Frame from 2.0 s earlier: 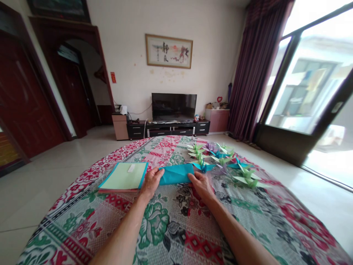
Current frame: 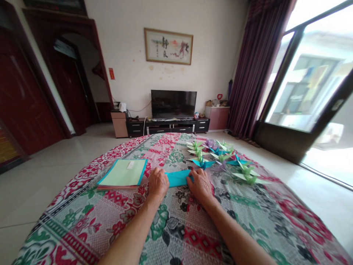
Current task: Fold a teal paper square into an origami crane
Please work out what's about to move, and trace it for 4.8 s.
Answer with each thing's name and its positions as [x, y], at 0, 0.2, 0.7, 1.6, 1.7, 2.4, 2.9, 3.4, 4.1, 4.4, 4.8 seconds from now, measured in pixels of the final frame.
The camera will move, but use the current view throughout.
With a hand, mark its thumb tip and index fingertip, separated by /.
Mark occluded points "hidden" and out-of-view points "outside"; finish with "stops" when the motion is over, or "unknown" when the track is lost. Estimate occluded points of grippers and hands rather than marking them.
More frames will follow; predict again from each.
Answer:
teal paper sheet: [178, 178] [177, 178] [177, 179] [180, 178] [181, 178] [176, 179] [174, 180] [177, 178] [176, 170] [178, 170] [180, 169]
left hand: [164, 174]/[165, 176] [165, 174]/[166, 168] [168, 175]/[170, 178] [174, 182]/[171, 177] [174, 182]/[171, 177] [170, 185]/[171, 174] [159, 188]/[169, 177] [176, 187]/[179, 182] [168, 166]/[167, 173] [170, 168]/[171, 173] [180, 170]/[172, 156]
right hand: [189, 177]/[190, 176] [188, 177]/[188, 176] [184, 180]/[183, 178] [197, 179]/[193, 179] [193, 179]/[190, 176] [182, 182]/[181, 181] [183, 184]/[181, 180] [183, 183]/[180, 180] [186, 175]/[185, 165] [184, 174]/[181, 178] [183, 174]/[184, 179]

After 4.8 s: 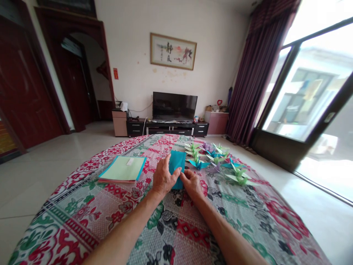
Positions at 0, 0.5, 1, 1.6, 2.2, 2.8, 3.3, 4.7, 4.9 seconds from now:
teal paper sheet: [177, 166] [176, 172] [174, 174] [172, 175] [174, 173] [175, 174] [174, 176] [175, 171] [175, 171]
left hand: [177, 168]/[170, 154] [161, 171]/[165, 156] [158, 177]/[167, 175] [155, 178]/[165, 176] [163, 172]/[157, 178] [165, 171]/[162, 170] [164, 172]/[162, 170] [164, 166]/[161, 170] [164, 166]/[161, 170]
right hand: [180, 172]/[180, 176] [184, 173]/[188, 162] [191, 179]/[181, 173] [186, 183]/[180, 180] [185, 175]/[186, 179] [184, 176]/[188, 167] [185, 178]/[185, 166] [186, 170]/[184, 170] [186, 170]/[185, 167]

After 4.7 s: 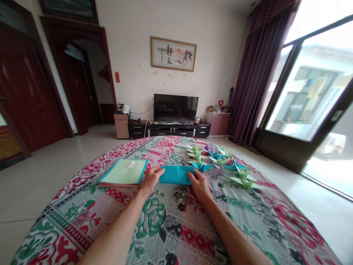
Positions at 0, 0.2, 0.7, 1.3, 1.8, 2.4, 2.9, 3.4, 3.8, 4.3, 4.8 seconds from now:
teal paper sheet: [176, 174] [177, 175] [177, 175] [177, 176] [177, 180] [177, 181] [177, 181] [178, 182] [177, 180] stops
left hand: [165, 169]/[163, 173] [165, 170]/[163, 174] [165, 170]/[163, 174] [166, 171]/[162, 177] [164, 175]/[164, 179] [165, 176]/[164, 170] [166, 176]/[166, 167] [171, 178]/[170, 181] [176, 186]/[172, 179] stops
right hand: [188, 173]/[187, 173] [189, 173]/[187, 170] [189, 172]/[188, 169] [189, 172]/[191, 168] [190, 178]/[192, 170] [190, 179]/[191, 170] [190, 179]/[190, 170] [186, 182]/[183, 180] [181, 184]/[184, 179] [195, 186]/[188, 182] [184, 183]/[191, 181]

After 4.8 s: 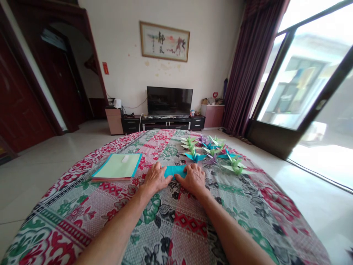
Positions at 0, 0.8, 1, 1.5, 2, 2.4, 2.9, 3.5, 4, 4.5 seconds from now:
teal paper sheet: [174, 171] [171, 172] [171, 172] [172, 172] [173, 174] [174, 162] [177, 159] [172, 153] stops
left hand: [171, 176]/[166, 171] [157, 179]/[162, 169] [152, 177]/[161, 170] [161, 168]/[162, 164] [158, 170]/[163, 166] [154, 156]/[156, 164] [168, 161]/[171, 168] [169, 161]/[170, 164] stops
right hand: [178, 173]/[185, 171] [177, 175]/[185, 172] [178, 175]/[185, 170] [178, 174]/[185, 164] [184, 170]/[184, 166] [189, 162]/[189, 161] [190, 161]/[191, 160] [189, 159]/[189, 159] [184, 160]/[182, 164] [183, 162]/[181, 163]

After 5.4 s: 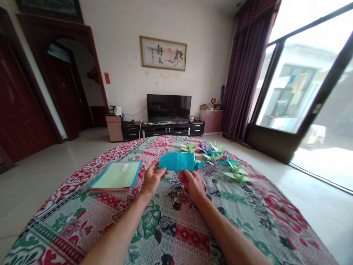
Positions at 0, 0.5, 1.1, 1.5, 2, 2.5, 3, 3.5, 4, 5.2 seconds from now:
teal paper sheet: [176, 162] [177, 161] [174, 164] [173, 166] [175, 169] [176, 170] [178, 170] [175, 170] [171, 162] [174, 164]
left hand: [166, 168]/[164, 163] [165, 168]/[161, 157] [163, 168]/[155, 155] [163, 170]/[157, 157] [164, 172]/[161, 163] [165, 174]/[162, 165] [168, 177]/[168, 171] [167, 175]/[166, 174] [165, 171]/[163, 170] [168, 172]/[167, 171]
right hand: [185, 169]/[183, 171] [185, 170]/[183, 171] [185, 169]/[191, 162] [185, 170]/[188, 163] [188, 168]/[190, 169] [192, 167]/[193, 168] [194, 166]/[194, 167] [190, 167]/[189, 167] [186, 170]/[187, 166] [182, 172]/[183, 171]

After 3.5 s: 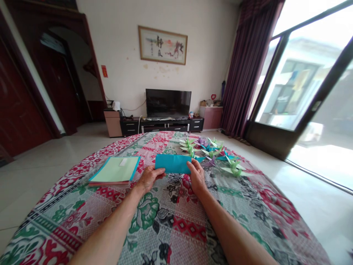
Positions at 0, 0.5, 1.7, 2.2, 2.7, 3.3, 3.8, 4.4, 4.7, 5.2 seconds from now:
teal paper sheet: [173, 164] [170, 157] [173, 159] [174, 158] [173, 161] [172, 164] [172, 162] [171, 165] stops
right hand: [188, 162]/[187, 161] [184, 164]/[186, 161] [181, 166]/[182, 166] [182, 165]/[183, 166] [181, 169]/[181, 167] [180, 171]/[180, 170] [181, 169]/[181, 171] [180, 171]/[179, 174] [180, 173]/[181, 178] [180, 173]/[178, 174]

